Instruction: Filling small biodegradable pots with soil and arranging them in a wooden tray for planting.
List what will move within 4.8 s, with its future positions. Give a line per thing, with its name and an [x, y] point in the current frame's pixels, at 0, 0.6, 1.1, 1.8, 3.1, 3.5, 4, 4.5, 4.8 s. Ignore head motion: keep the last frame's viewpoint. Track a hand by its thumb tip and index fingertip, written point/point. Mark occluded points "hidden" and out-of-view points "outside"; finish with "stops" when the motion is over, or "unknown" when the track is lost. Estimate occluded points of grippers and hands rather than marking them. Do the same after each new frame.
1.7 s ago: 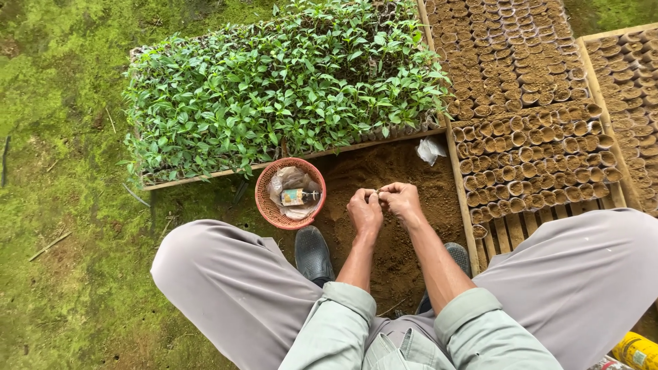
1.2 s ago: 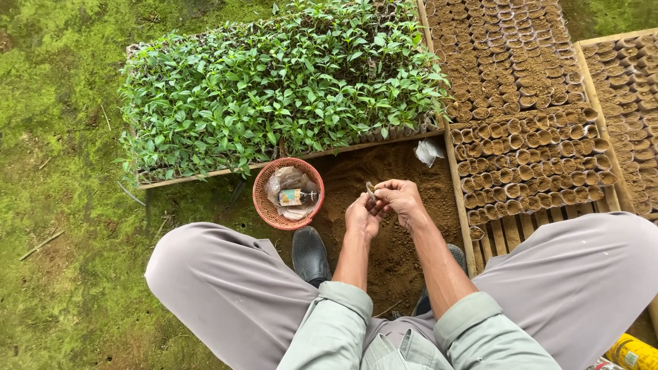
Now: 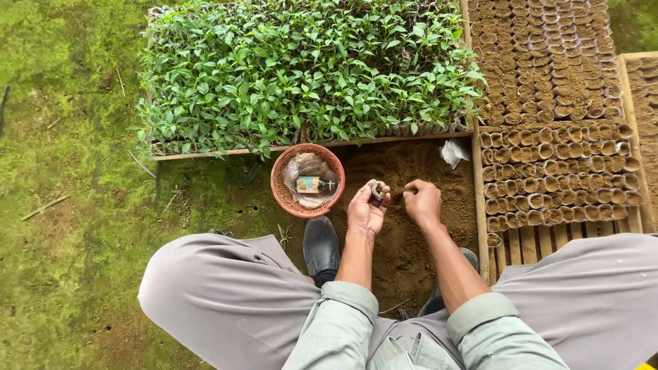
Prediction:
right hand: [403, 196]/[402, 190] [389, 187]/[384, 180] [389, 201]/[379, 191] [398, 196]/[386, 193] [409, 186]/[419, 184] [403, 192]/[405, 188] [391, 187]/[386, 182] [387, 198]/[382, 192] [389, 196]/[386, 195]

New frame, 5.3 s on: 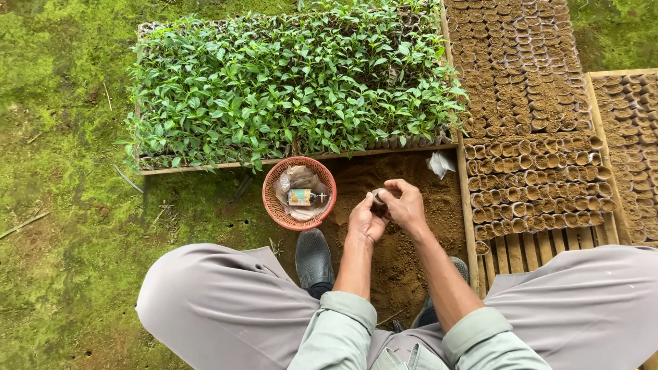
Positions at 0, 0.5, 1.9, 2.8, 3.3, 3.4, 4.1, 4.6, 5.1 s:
small translucent planting pot (first): [378, 201] [376, 196] [393, 198] [550, 244] [525, 244] [525, 244] [513, 243] stops
left hand: [368, 190]/[376, 191] [361, 192]/[371, 193] [380, 191]/[390, 190] [506, 231]/[506, 238] [505, 239]/[503, 246] [503, 239]/[500, 246] [427, 205]/[429, 207] [411, 201]/[413, 201] [417, 200]/[418, 200]
right hand: [379, 194]/[384, 184] [393, 214]/[392, 206] [396, 196]/[396, 191] [542, 249]/[540, 242] [514, 247]/[513, 239] [517, 248]/[517, 241] [472, 185]/[473, 182] [470, 173]/[469, 173] [475, 171]/[472, 176]

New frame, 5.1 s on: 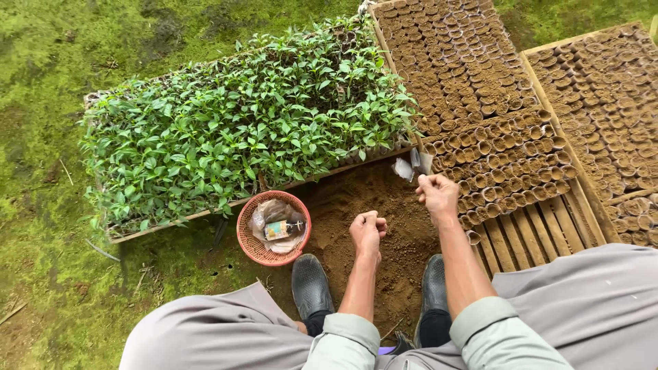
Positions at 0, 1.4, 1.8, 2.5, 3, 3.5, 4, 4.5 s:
small translucent planting pot (second): [416, 163] [375, 199] [374, 209] [381, 214] [374, 211] [347, 216] stops
left hand: [375, 215]/[377, 214] [365, 208]/[364, 208] [366, 216]/[369, 215] [375, 219]/[376, 222] [373, 220]/[373, 218] [342, 223]/[344, 221] [338, 222]/[338, 223] [346, 223]/[346, 225]
right hand: [421, 176]/[420, 181] [372, 209]/[375, 209] [371, 222]/[374, 224] [387, 218]/[388, 218] [377, 217]/[377, 217] [373, 225]/[384, 223] [361, 227]/[360, 221] [354, 218]/[350, 212]

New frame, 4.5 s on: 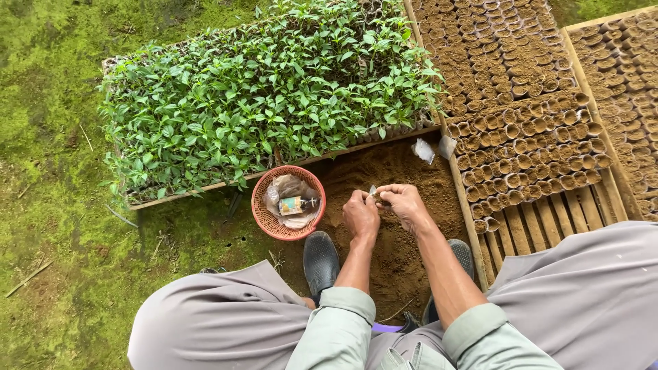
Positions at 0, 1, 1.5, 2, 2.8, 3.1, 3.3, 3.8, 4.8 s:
left hand: [371, 199]/[372, 201] [378, 199]/[378, 199] [366, 196]/[378, 202] [371, 191]/[372, 185] [353, 192]/[357, 187] stops
right hand: [381, 194]/[377, 188] [380, 194]/[387, 187] [382, 196]/[382, 182] [380, 192]/[387, 189] [386, 217]/[381, 209] [386, 206]/[387, 200] [385, 190]/[384, 185] [379, 191]/[375, 186] [369, 200]/[366, 197]

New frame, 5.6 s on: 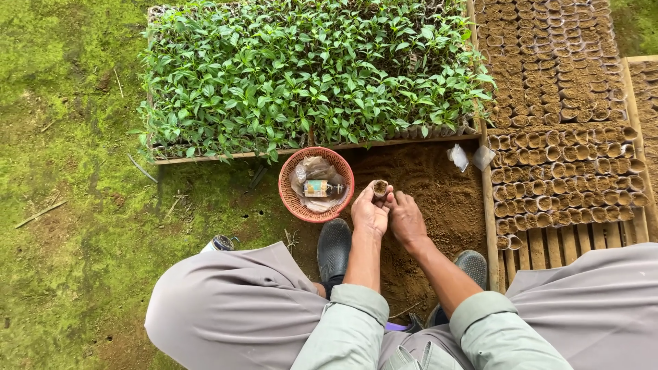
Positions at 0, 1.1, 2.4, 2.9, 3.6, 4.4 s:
small translucent planting pot (second): [379, 190] [389, 190] [388, 190] [386, 189] [389, 188] [406, 193]
left hand: [368, 188]/[374, 182] [377, 186]/[382, 181] [378, 190]/[379, 179] [379, 182]/[378, 178] [376, 182]/[380, 176] [397, 187]/[402, 178]
right hand: [394, 211]/[390, 205] [400, 193]/[390, 184] [400, 204]/[404, 192] [402, 213]/[402, 207] [395, 187]/[398, 182] [410, 192]/[412, 189]

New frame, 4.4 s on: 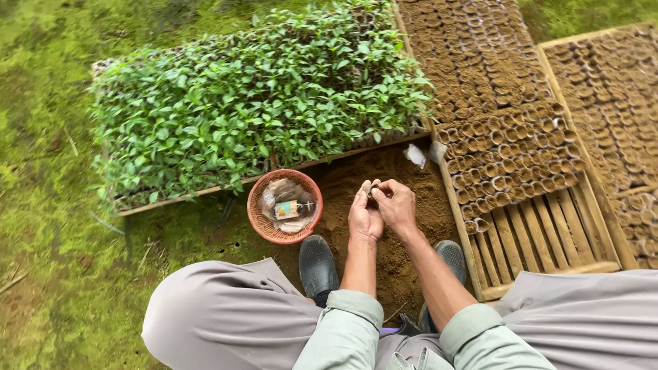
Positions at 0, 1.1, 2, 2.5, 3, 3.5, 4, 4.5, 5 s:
small translucent planting pot (second): [373, 194] [491, 220] stops
small translucent planting pot (third): [437, 152] [437, 152] [437, 152] [433, 157] [375, 199] [372, 196] [370, 188] [369, 189] [363, 193]
left hand: [363, 190]/[366, 180] [494, 230]/[491, 224] [404, 193]/[407, 191] [395, 189]/[394, 187] [371, 197]/[364, 192] [357, 204]/[353, 202] [369, 198]/[359, 190] [367, 197]/[370, 196] [361, 200]/[364, 201]
right hand: [373, 191]/[374, 188] [500, 217]/[500, 213] [454, 153]/[462, 151] [440, 155]/[441, 155] [388, 192]/[389, 192] [375, 199]/[376, 199] [371, 192]/[372, 196] [371, 194]/[371, 198] [364, 196]/[368, 197]

